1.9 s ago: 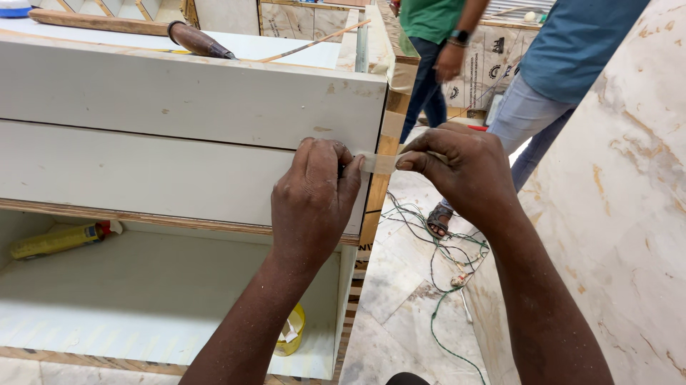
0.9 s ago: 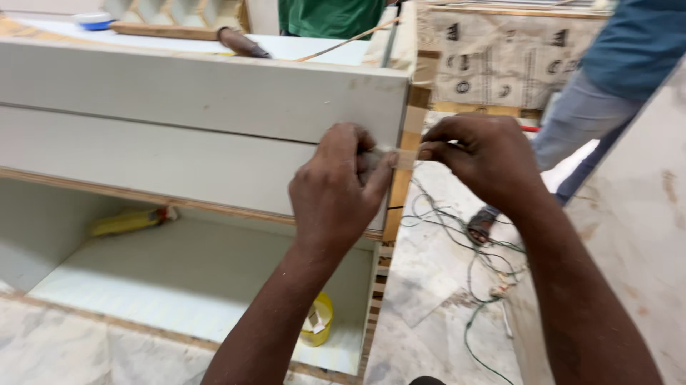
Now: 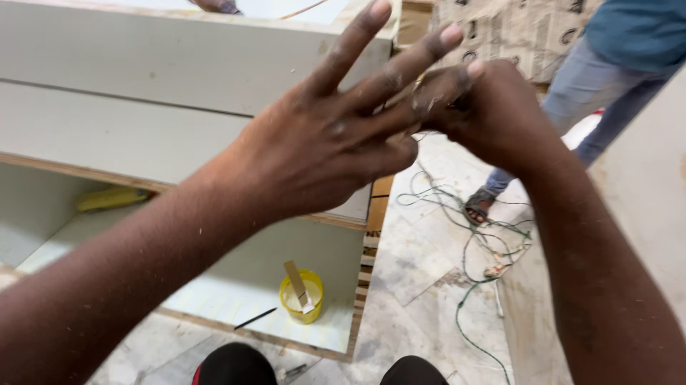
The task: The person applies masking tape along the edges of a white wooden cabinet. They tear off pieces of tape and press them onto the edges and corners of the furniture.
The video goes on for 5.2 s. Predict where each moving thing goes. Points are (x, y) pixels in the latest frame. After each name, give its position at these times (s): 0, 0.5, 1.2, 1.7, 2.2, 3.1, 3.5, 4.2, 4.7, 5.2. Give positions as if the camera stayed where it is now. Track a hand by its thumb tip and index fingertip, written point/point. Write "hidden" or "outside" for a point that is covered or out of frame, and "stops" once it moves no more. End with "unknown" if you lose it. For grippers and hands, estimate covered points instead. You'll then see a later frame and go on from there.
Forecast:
roll of cream masking tape: hidden (439, 138) (424, 145) (432, 124) (415, 122) hidden hidden (402, 158) (422, 168) (405, 190)
left hand: (391, 145)/(353, 145) (388, 144)/(354, 144) (401, 135)/(392, 112) (391, 132)/(409, 110) (373, 124)/(473, 118) (365, 124)/(413, 37) (380, 138)/(408, 56) (363, 151)/(363, 86) (350, 190)/(346, 138) (334, 207)/(328, 160)
right hand: (419, 117)/(426, 104) (410, 120)/(408, 119) (417, 117)/(416, 118) (468, 98)/(451, 81) (401, 101)/(408, 82) (417, 124)/(421, 97) (419, 128)/(425, 101) (443, 149)/(414, 113) (394, 174)/(436, 132) (374, 197)/(417, 155)

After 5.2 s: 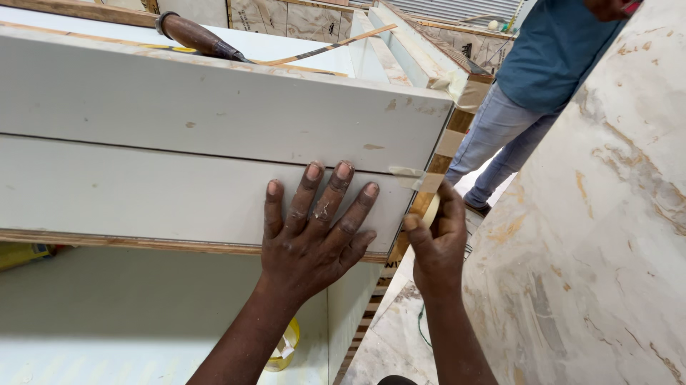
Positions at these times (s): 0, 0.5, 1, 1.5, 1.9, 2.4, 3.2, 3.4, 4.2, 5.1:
roll of cream masking tape: (431, 211) (442, 196) (470, 211) (477, 220) (422, 293) (445, 314) (477, 208) (477, 198) (468, 186) hidden
left hand: (375, 231)/(373, 188) (364, 234)/(367, 195) (366, 237)/(368, 196) (361, 237)/(361, 200) (344, 267)/(345, 271) (427, 319)/(427, 289) (400, 206)/(382, 211) (400, 206)/(387, 209) (396, 198)/(353, 195) (374, 180)/(357, 167)
right hand: (411, 219)/(431, 179) (475, 178)/(456, 157) (437, 228)/(478, 201) (440, 237)/(481, 210) (403, 326)/(412, 285) (418, 350)/(418, 297) (460, 210)/(459, 191) (460, 211)/(460, 195) (456, 202)/(458, 190) (434, 173)/(432, 166)

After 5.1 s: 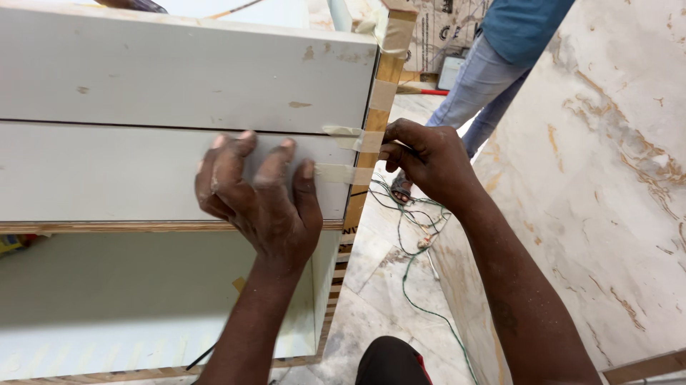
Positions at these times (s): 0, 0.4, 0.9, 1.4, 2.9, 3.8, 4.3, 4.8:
roll of cream masking tape: hidden hidden hidden hidden (371, 265) (415, 192) (394, 174) (384, 163)
left hand: (308, 161)/(287, 148) (391, 213)/(406, 149) (394, 211)/(403, 140) (373, 211)/(392, 136) (342, 258)/(333, 259) (320, 209)/(308, 220) (328, 210)/(275, 188) (348, 213)/(335, 167)
right hand: (382, 148)/(380, 141) (385, 149)/(386, 144) (365, 137)/(356, 136) (393, 142)/(365, 127) (352, 295)/(367, 242) (379, 210)/(396, 202) (370, 195)/(382, 183) (369, 184)/(380, 174)

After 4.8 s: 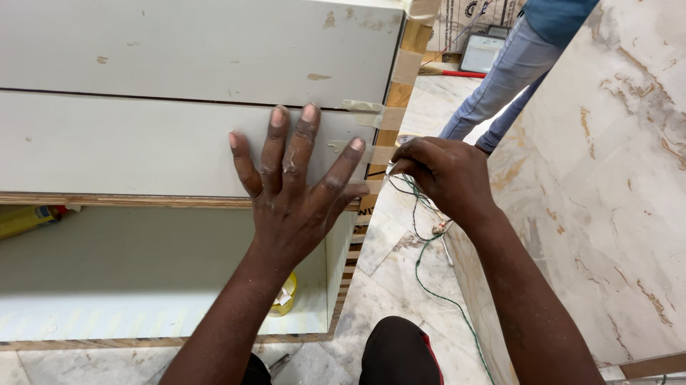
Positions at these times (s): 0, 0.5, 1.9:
left hand: (369, 191)/(358, 144) (388, 217)/(415, 165) (365, 194)/(393, 151)
right hand: (391, 164)/(402, 155) (392, 154)/(391, 145) (394, 150)/(377, 138)

